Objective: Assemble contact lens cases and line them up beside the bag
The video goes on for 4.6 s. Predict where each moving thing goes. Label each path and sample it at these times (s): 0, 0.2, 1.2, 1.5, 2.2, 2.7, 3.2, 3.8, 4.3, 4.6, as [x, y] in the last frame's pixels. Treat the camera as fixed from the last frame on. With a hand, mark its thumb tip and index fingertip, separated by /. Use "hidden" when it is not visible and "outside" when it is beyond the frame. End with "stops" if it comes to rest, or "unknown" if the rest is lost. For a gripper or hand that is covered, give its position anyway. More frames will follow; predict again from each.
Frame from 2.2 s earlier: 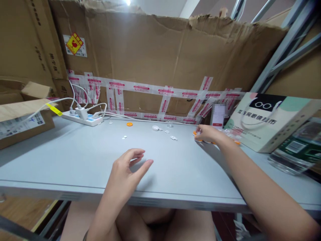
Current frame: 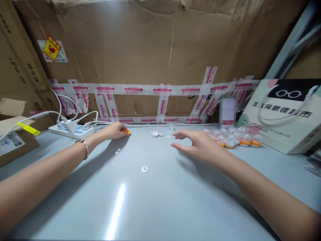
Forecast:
orange round cap: [127, 132] [142, 156] [144, 169] [144, 169] [143, 167] [144, 167] [145, 164] stops
tiny white center gear: hidden hidden hidden [98, 157] [126, 158] [144, 161] stops
left hand: [131, 134]/[129, 133] [141, 157]/[143, 153] [93, 156]/[93, 156] [96, 155]/[97, 157] [122, 157]/[123, 161] [141, 163]/[144, 169] [138, 168]/[144, 167] [139, 167]/[146, 166] stops
right hand: [174, 144]/[172, 139] [168, 149]/[167, 144] [161, 160]/[159, 155] [151, 168]/[150, 158] [145, 172]/[143, 162] [145, 172]/[142, 162] [146, 169]/[145, 163] [147, 167]/[145, 165] [147, 167]/[144, 164] [147, 168]/[145, 167]

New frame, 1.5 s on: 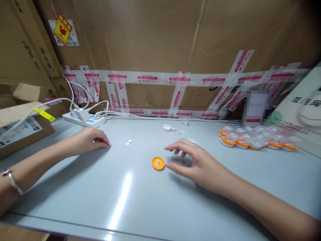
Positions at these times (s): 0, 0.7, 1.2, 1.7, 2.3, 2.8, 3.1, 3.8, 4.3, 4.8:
orange round cap: [159, 163] [157, 161] [159, 161] [159, 158] stops
tiny white center gear: [109, 146] [139, 150] [158, 155] stops
small white gear: [127, 143] [127, 143] [127, 143] [127, 143] [127, 143] [127, 143] [127, 143] [127, 143] [139, 149] [157, 157]
left hand: [107, 144]/[108, 146] [135, 149]/[135, 153] [156, 157]/[158, 162] [152, 161]/[159, 161] [152, 160]/[160, 160] [152, 161]/[161, 160] [152, 161]/[161, 161] [130, 138]/[130, 138] [131, 143]/[129, 145] [155, 157]/[156, 161]
right hand: [167, 162]/[164, 152] [159, 166]/[156, 155] [159, 166]/[156, 156] [161, 163]/[160, 157] [161, 161]/[159, 158] [161, 161]/[158, 158] [161, 162]/[159, 161] [161, 161]/[161, 156] [161, 162]/[160, 156] [159, 163]/[160, 155]

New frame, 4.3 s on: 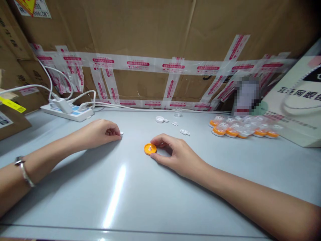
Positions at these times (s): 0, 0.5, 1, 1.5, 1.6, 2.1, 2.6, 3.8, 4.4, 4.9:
orange round cap: [150, 149] [151, 151] [150, 150] [150, 150] [150, 150] [150, 150] [151, 149] [152, 151] [151, 144] [153, 140]
tiny white center gear: [150, 149] [151, 149] [151, 149] hidden hidden hidden hidden [152, 151] [151, 145] [153, 140]
small white gear: [133, 142] [149, 150] [148, 150] [148, 150] [148, 150] [148, 149] [148, 147] [149, 150] [148, 143] [151, 139]
small white gear: [121, 133] hidden hidden hidden [130, 131] [158, 137] [154, 146] hidden [154, 143] [156, 139]
left hand: [120, 137]/[119, 138] [146, 149]/[147, 153] [129, 133]/[131, 131] [127, 132]/[126, 135] [133, 132]/[131, 135] [157, 139]/[155, 142] [151, 152]/[154, 149] unknown
right hand: [153, 154]/[151, 149] [150, 155]/[151, 147] [152, 155]/[151, 148] [153, 149]/[153, 141] [156, 143]/[156, 137] [161, 141]/[156, 139] [157, 149]/[151, 148] [162, 155]/[153, 153] [152, 154]/[153, 136] [149, 151]/[153, 135]

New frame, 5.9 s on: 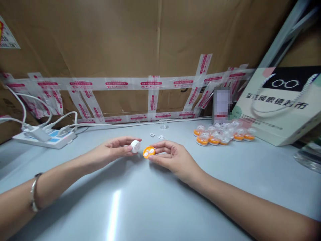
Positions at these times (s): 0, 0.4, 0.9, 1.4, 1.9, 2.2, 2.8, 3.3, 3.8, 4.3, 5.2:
orange round cap: [149, 152] [148, 158] [149, 159] [148, 161] [148, 162] [148, 162] [148, 164] [145, 167] [142, 170] [140, 173] [140, 173]
small white gear: [146, 154] [146, 159] [146, 161] hidden hidden hidden hidden hidden hidden hidden hidden
small white gear: [151, 151] [151, 156] [150, 158] hidden hidden hidden hidden hidden hidden hidden hidden
white round lid: [135, 146] [138, 154] [140, 155] [142, 159] [144, 161] [143, 162] [143, 164] [138, 168] stops
white lens basket holder: [171, 146] [171, 146] [171, 146] [171, 146] [171, 146] [171, 146] [171, 146] [170, 146] [169, 146] [160, 149] [147, 155]
white perforated basket flap: [152, 135] [152, 135] [152, 135] [152, 135] [152, 135] [152, 135] [152, 135] [152, 135] [152, 135] [151, 136] [131, 155]
left hand: [135, 146]/[140, 140] [140, 155]/[143, 149] [141, 158]/[144, 155] [143, 161]/[146, 158] [143, 165]/[145, 158] [144, 165]/[145, 160] [145, 168]/[145, 166] [138, 173]/[144, 166] [142, 173]/[143, 155] [147, 137]/[151, 135] [130, 158]/[132, 156]
right hand: [144, 160]/[149, 149] [146, 164]/[150, 157] [144, 169]/[151, 159] [143, 172]/[150, 163] [142, 173]/[147, 166] [144, 172]/[145, 166] [144, 172]/[143, 163] [161, 148]/[161, 146] [169, 147]/[167, 148] [155, 144]/[159, 145] [146, 158]/[147, 150]

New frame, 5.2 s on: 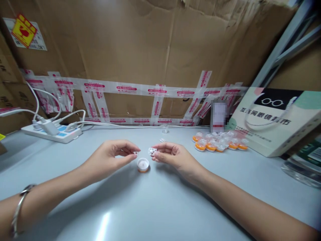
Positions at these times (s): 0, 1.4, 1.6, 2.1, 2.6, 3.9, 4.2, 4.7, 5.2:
white lens basket holder: [152, 152] [144, 162] [144, 162] [144, 164] [144, 167] [168, 133] [164, 138] [161, 144] [159, 146]
white perforated basket flap: [136, 153] [140, 159] [141, 164] [142, 166] hidden hidden hidden hidden hidden
white perforated basket flap: [162, 140] [162, 140] [162, 140] [162, 140] [162, 140] hidden [150, 144] [145, 147] [147, 140]
left hand: [138, 154]/[139, 153] [139, 162]/[143, 158] [137, 166]/[144, 161] [137, 169]/[146, 165] [140, 173]/[149, 165] unknown
right hand: [152, 154]/[152, 149] [141, 169]/[141, 161] [142, 170]/[142, 160] [140, 173]/[144, 159] [143, 164]/[150, 155] [166, 139]/[165, 133] [162, 143]/[161, 138] [159, 149]/[157, 144] [158, 151]/[156, 145]

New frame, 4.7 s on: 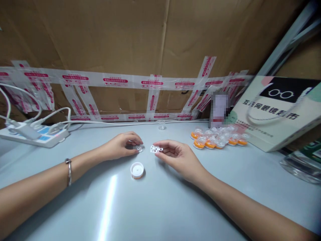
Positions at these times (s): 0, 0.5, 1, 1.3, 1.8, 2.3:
white lens basket holder: [156, 149] [155, 151] [155, 152] [155, 154] [153, 156] [153, 157]
white perforated basket flap: [140, 149] [142, 142] [149, 151] [150, 153] [150, 155] [150, 156]
left hand: [140, 150]/[143, 145] [143, 146]/[144, 145] [151, 155]/[153, 152] [150, 155]/[154, 152] [151, 157]/[155, 155] [151, 162]/[158, 155]
right hand: [155, 153]/[152, 147] [153, 155]/[151, 148] [151, 160]/[150, 149] [151, 161]/[151, 150] [152, 155]/[154, 148] [152, 155]/[154, 150]

